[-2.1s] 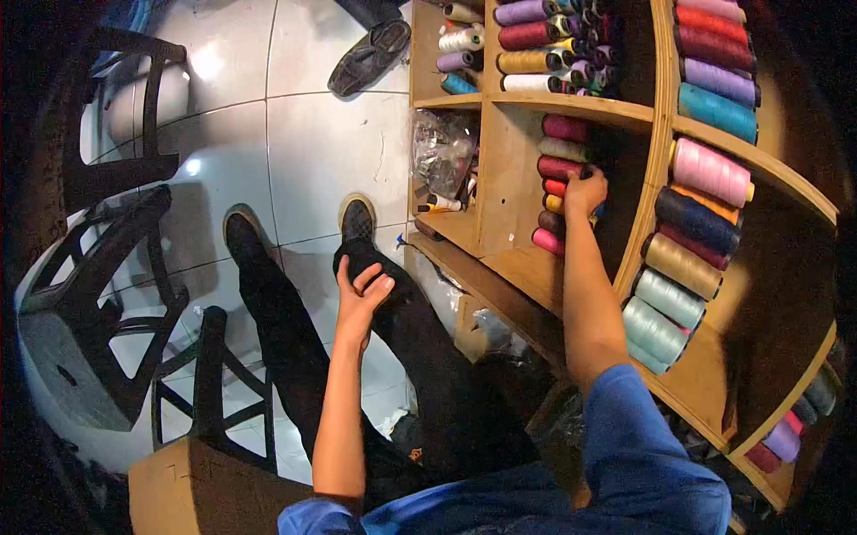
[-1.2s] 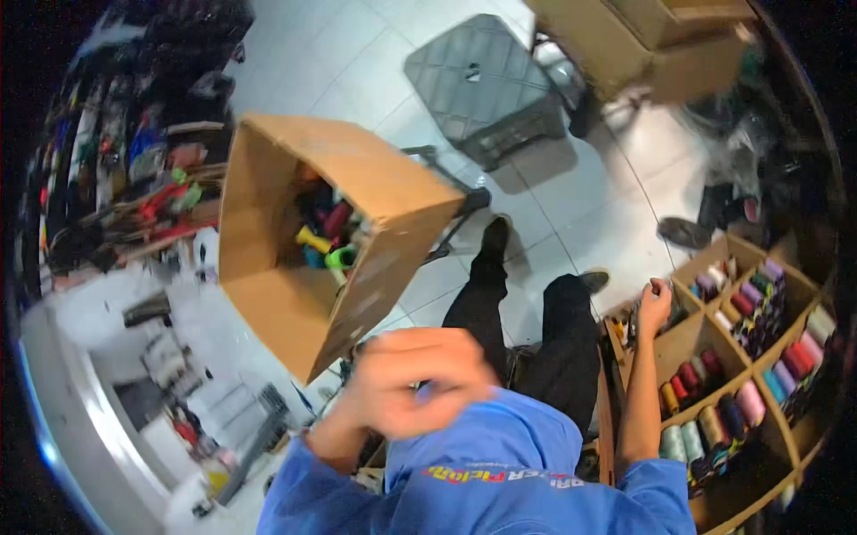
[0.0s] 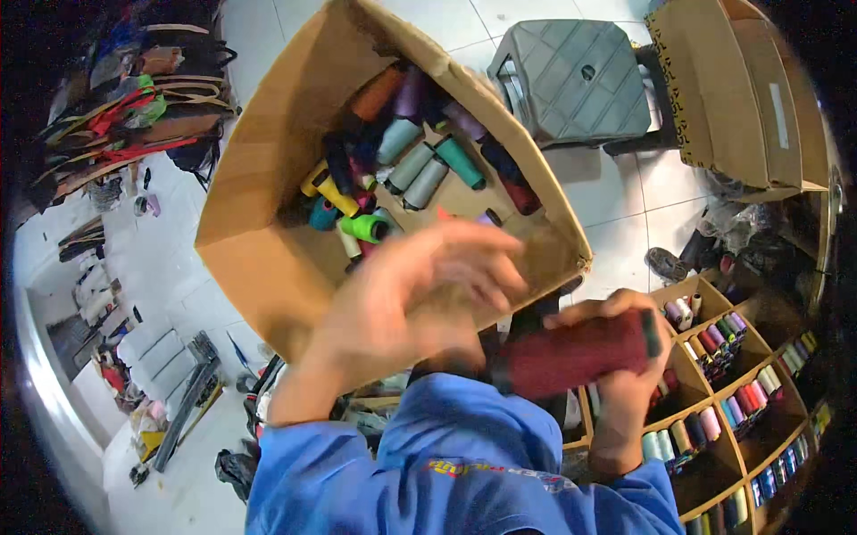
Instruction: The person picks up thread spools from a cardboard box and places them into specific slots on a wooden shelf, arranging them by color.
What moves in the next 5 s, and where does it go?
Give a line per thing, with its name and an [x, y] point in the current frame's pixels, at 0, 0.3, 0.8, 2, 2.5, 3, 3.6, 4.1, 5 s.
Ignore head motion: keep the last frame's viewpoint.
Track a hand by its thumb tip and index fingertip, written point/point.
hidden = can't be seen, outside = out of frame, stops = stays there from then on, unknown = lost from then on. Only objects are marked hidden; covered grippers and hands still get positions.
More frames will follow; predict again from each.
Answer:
large maroon thread spool: [578, 353] [645, 355] [634, 352] [642, 349] [654, 342] [576, 321] [411, 154] [443, 111] [688, 381]
slim dark red thread spool: [441, 231] [441, 231] [434, 212] [488, 207] [415, 172] [328, 135] [267, 172] [162, 215] [745, 344]
pinkish lilac thread spool: [487, 219] [487, 219] [487, 219] [498, 228] [450, 219] [390, 183] [346, 132] [354, 78] [722, 391]
lavender thread spool: [449, 254] [449, 254] [449, 254] [480, 246] [443, 243] [385, 243] [282, 265] [258, 233] [767, 425]
left hand: [487, 330]/[515, 234] [430, 272]/[432, 218] [436, 251]/[417, 197] [477, 253]/[493, 210] [388, 223]/[414, 191] [289, 197]/[355, 141] [355, 207]/[322, 143] [227, 191]/[237, 149] [692, 338]/[680, 310]
right hand: [596, 379]/[599, 294] [685, 359]/[660, 306] [668, 355]/[645, 310] [675, 348]/[653, 307] [690, 342]/[668, 297] [564, 294]/[563, 246] [363, 146]/[399, 87] [345, 24]/outside [721, 362]/[716, 347]

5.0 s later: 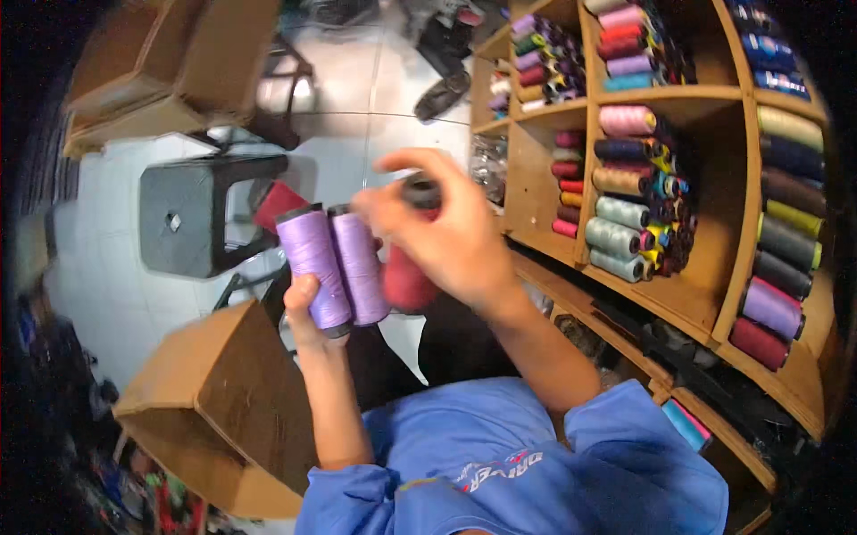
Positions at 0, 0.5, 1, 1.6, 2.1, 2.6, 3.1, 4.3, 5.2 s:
large maroon thread spool: [412, 254] [565, 201] [571, 193] [572, 185] [565, 183] stops
slim dark red thread spool: [280, 209] [402, 220] [400, 208] [407, 205] [432, 212] [556, 227] [567, 206] [564, 199] [564, 199]
pinkish lilac thread spool: [360, 265] [416, 259] [417, 245] [423, 244] [424, 254] [420, 249] [416, 245] [414, 247] [572, 225]
lavender thread spool: [315, 269] [406, 246] [405, 235] [412, 233] [414, 243] [411, 239] [406, 235] [403, 228] [396, 226]
left hand: [307, 274]/[335, 224] [406, 237]/[402, 225] [408, 228]/[402, 214] [410, 226]/[402, 214] [413, 240]/[411, 212] [411, 237]/[411, 207] [409, 233]/[408, 206] [402, 223]/[419, 207] [400, 222]/[408, 200]
right hand: [368, 206]/[391, 175] [566, 188]/[581, 194] [576, 183]/[589, 187] [563, 181]/[588, 187] [437, 190]/[441, 192] [548, 218]/[557, 218] [570, 209]/[587, 206] [426, 227]/[430, 217] [575, 225]/[590, 224]

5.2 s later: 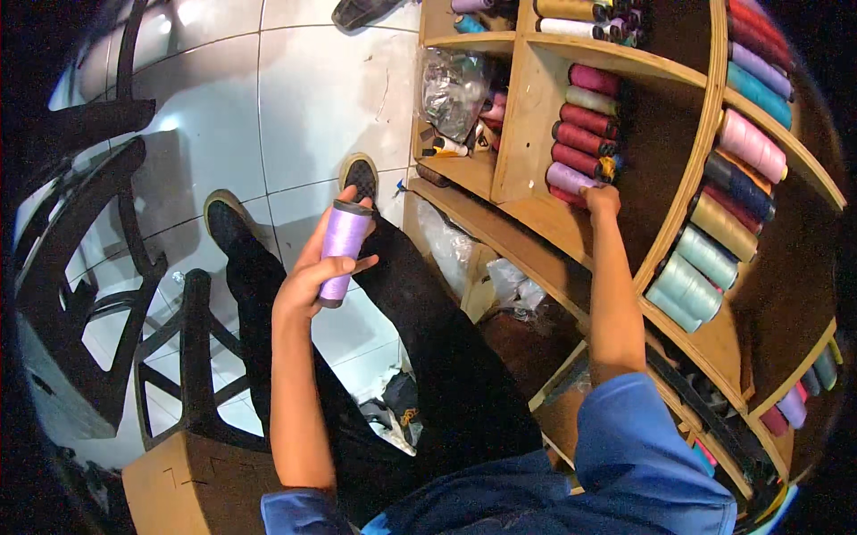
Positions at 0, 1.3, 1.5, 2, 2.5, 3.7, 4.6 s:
lavender thread spool: [341, 251] [552, 189] [559, 196] [552, 192] [555, 188] hidden hidden
pair of grey thread spools: hidden hidden hidden hidden hidden [202, 458] outside
left hand: [354, 258]/[349, 185] [345, 207]/[307, 190] [345, 211]/[307, 192] [341, 212]/[303, 192] [350, 216]/[323, 189] [210, 451]/[179, 462] outside
right hand: [577, 183]/[592, 180] [555, 194]/[574, 183] [563, 197]/[578, 195] [567, 197]/[573, 195] [557, 201]/[559, 195] [346, 348]/[334, 327] outside

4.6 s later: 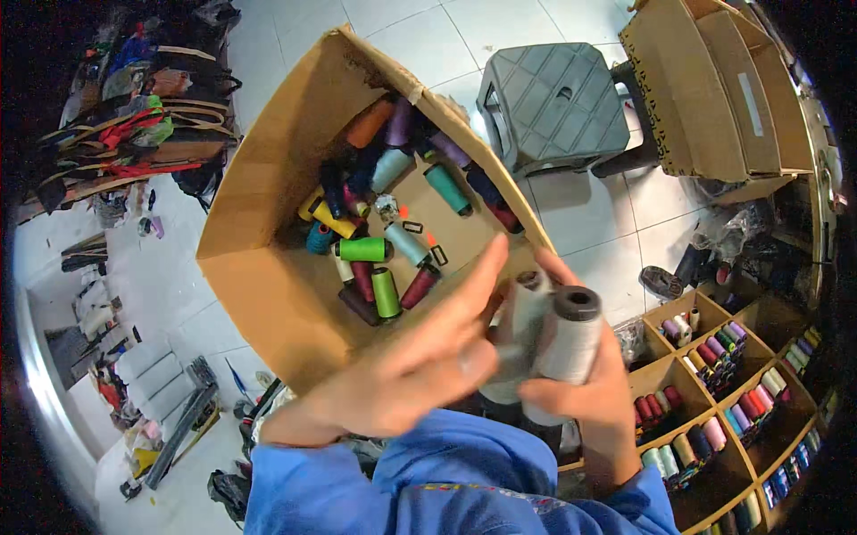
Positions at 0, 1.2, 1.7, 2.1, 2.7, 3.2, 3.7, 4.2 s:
pair of grey thread spools: [542, 350] [603, 363] [602, 358] [595, 352] [594, 354] [593, 353] [608, 357] [600, 353]
teal green thread spool: [449, 189] [486, 235] [482, 231] [470, 240] [450, 254] hidden hidden hidden
navy blue thread spool: [482, 185] [508, 229] [501, 230] [496, 231] [499, 237] [472, 252] [477, 245] [478, 245]
crimson thread spool: [505, 217] hidden hidden hidden hidden [467, 232] [455, 222] [458, 220]
left hand: [489, 328]/[489, 232] [483, 243]/[508, 203] [478, 240]/[510, 206] [484, 246]/[506, 214] [479, 259]/[508, 231] [462, 268]/[461, 226] [458, 244]/[473, 217] [457, 241]/[476, 214]
right hand: [526, 397]/[547, 254] [617, 382]/[606, 294] [612, 376]/[606, 296] [604, 367]/[601, 291] [603, 367]/[600, 292] [606, 368]/[599, 290] [618, 373]/[616, 296] [610, 368]/[606, 289]

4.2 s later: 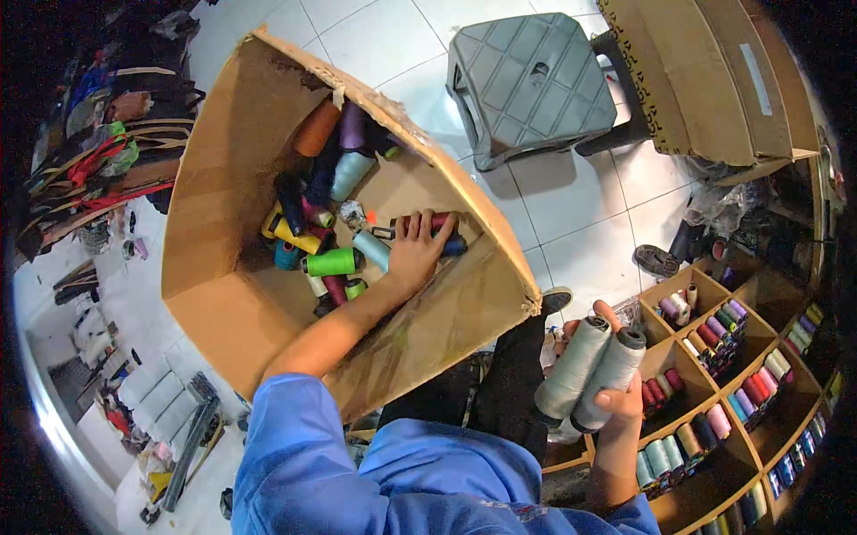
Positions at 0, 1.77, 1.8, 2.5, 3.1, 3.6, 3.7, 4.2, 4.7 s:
pair of grey thread spools: [591, 374] [573, 364] [573, 364] [578, 367] [670, 401] [521, 497] [451, 487] outside hidden
teal green thread spool: hidden [441, 213] [441, 213] [413, 201] [512, 470] [353, 464] [302, 416] [73, 369] hidden
navy blue thread spool: [453, 246] [435, 199] [435, 199] [400, 189] outside [258, 481] [226, 415] [60, 366] hidden
crimson thread spool: [426, 223] hidden hidden hidden [564, 372] [434, 449] [441, 464] outside hidden
left hand: [429, 243]/[447, 212] [435, 230]/[416, 179] [435, 230]/[417, 180] [417, 213]/[384, 171] outside/[469, 153] outside/[315, 307] [277, 459]/[274, 313] unknown
right hand: [601, 396]/[596, 298] [581, 382]/[580, 281] [582, 383]/[580, 281] [588, 387]/[583, 277] [677, 434]/[676, 315] [496, 527]/[439, 423] [436, 518]/[346, 392] outside/[101, 351] unknown

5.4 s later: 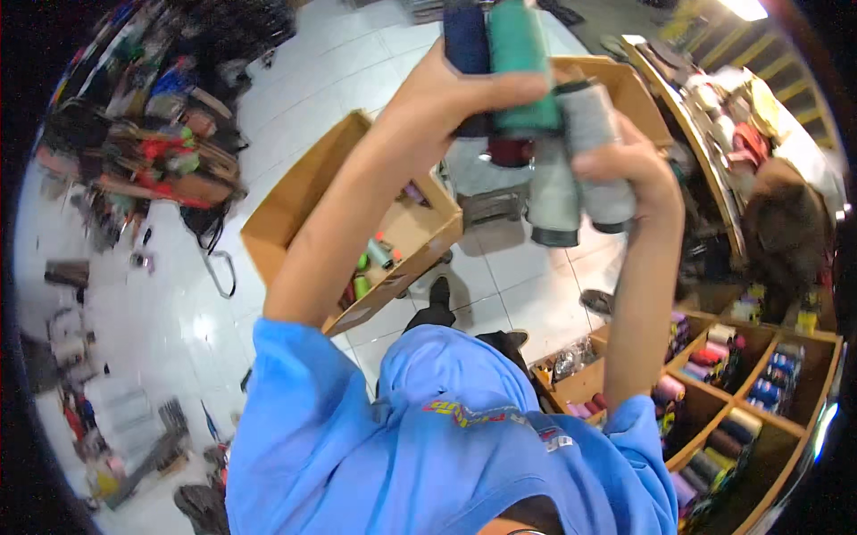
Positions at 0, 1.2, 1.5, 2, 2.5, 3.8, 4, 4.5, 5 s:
pair of grey thread spools: [577, 163] [613, 363] [629, 364] [629, 361] [630, 360] [623, 376] stops
teal green thread spool: [520, 67] [573, 317] [544, 329] [542, 323] [545, 321] [544, 314] [547, 318] [551, 323] [605, 398]
navy blue thread spool: [467, 60] [569, 303] [542, 317] [540, 311] [543, 309] stops
crimson thread spool: [510, 148] [561, 335] [533, 337] [532, 334] [536, 331] [536, 327] [540, 331] [536, 331] [544, 322]
left hand: [534, 87]/[530, 68] [576, 316]/[572, 316] [549, 329]/[543, 326] [547, 324]/[539, 322] [549, 321]/[544, 319] [549, 313]/[543, 313] [551, 315]/[545, 315] stops
right hand: [579, 157]/[547, 101] [598, 373]/[602, 382] [624, 374]/[634, 391] [624, 370]/[637, 384] [624, 371]/[637, 385] [613, 392]/[614, 407] [612, 390]/[613, 400] [558, 317]/[553, 319] [607, 393]/[610, 402]

